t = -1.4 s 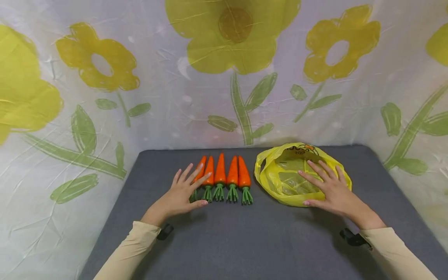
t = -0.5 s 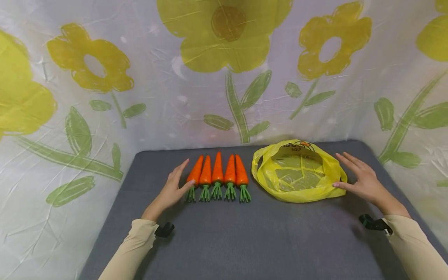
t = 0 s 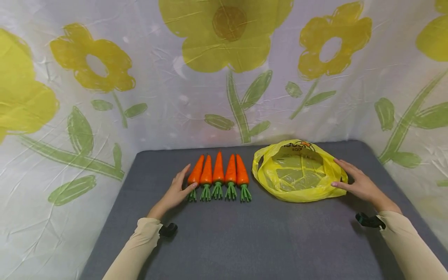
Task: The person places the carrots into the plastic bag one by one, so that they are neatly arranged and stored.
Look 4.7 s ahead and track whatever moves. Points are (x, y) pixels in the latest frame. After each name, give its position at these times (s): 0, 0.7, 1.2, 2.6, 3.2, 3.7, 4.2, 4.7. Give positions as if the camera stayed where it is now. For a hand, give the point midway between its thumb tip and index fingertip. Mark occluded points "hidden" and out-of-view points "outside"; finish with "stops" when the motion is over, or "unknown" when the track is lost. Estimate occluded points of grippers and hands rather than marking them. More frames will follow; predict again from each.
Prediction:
orange toy carrot: (195, 175) (195, 174) (195, 175) (208, 166) (232, 171) (254, 175) (275, 178) (294, 178)
left hand: (190, 174) (192, 175) (192, 175) (203, 167) (228, 173) (249, 177) (269, 180) (291, 180)

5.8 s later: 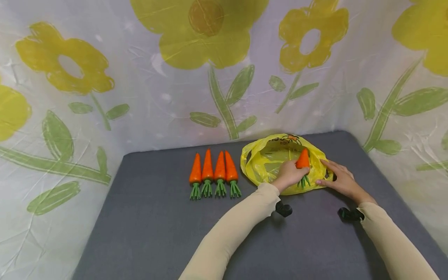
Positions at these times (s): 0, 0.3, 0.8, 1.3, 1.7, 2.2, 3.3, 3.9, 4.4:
left hand: (302, 168) (304, 167) (302, 163) (301, 164) (300, 164) (306, 164) (305, 166) (297, 180) (302, 187)

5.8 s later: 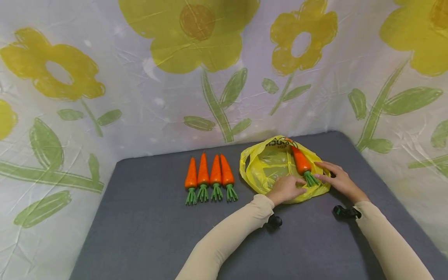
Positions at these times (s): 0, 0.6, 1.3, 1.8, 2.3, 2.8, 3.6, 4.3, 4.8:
orange toy carrot: (302, 163) (302, 163) (302, 162) (301, 161) (291, 157) (285, 154) (281, 155) stops
left hand: (303, 186) (303, 183) (298, 171) (299, 167) (288, 166) (297, 178) (299, 179) (306, 184) (303, 185)

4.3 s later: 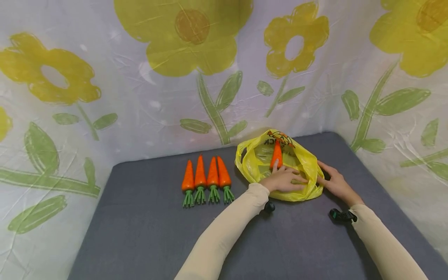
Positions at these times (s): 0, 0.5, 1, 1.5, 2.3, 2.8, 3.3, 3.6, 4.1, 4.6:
orange toy carrot: (277, 156) (277, 156) (277, 156) (277, 155) (294, 164) (300, 170) stops
left hand: (303, 184) (300, 185) (302, 181) (281, 162) (292, 164) (295, 167) (293, 170) (294, 170) (293, 174) (296, 174)

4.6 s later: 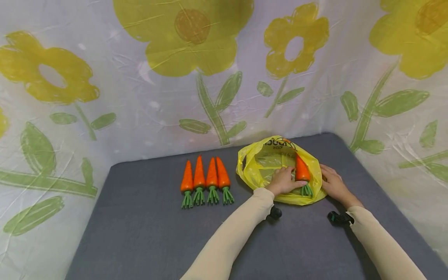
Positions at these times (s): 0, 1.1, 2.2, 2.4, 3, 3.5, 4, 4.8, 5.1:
left hand: (296, 174) (286, 174) (183, 169) (181, 173) (184, 178) (185, 180) (183, 180) stops

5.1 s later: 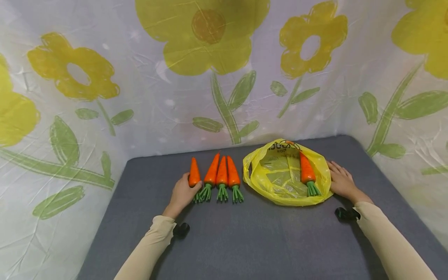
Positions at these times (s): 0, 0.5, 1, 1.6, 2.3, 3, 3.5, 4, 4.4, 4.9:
orange toy carrot: (195, 175) (191, 171) (208, 168) (235, 170) (271, 176) (291, 172) (295, 168) (293, 166) (294, 168) (295, 170)
left hand: (192, 177) (189, 171) (205, 169) (232, 171) (270, 178) (290, 177) (293, 172) (292, 169) (291, 168) (290, 175)

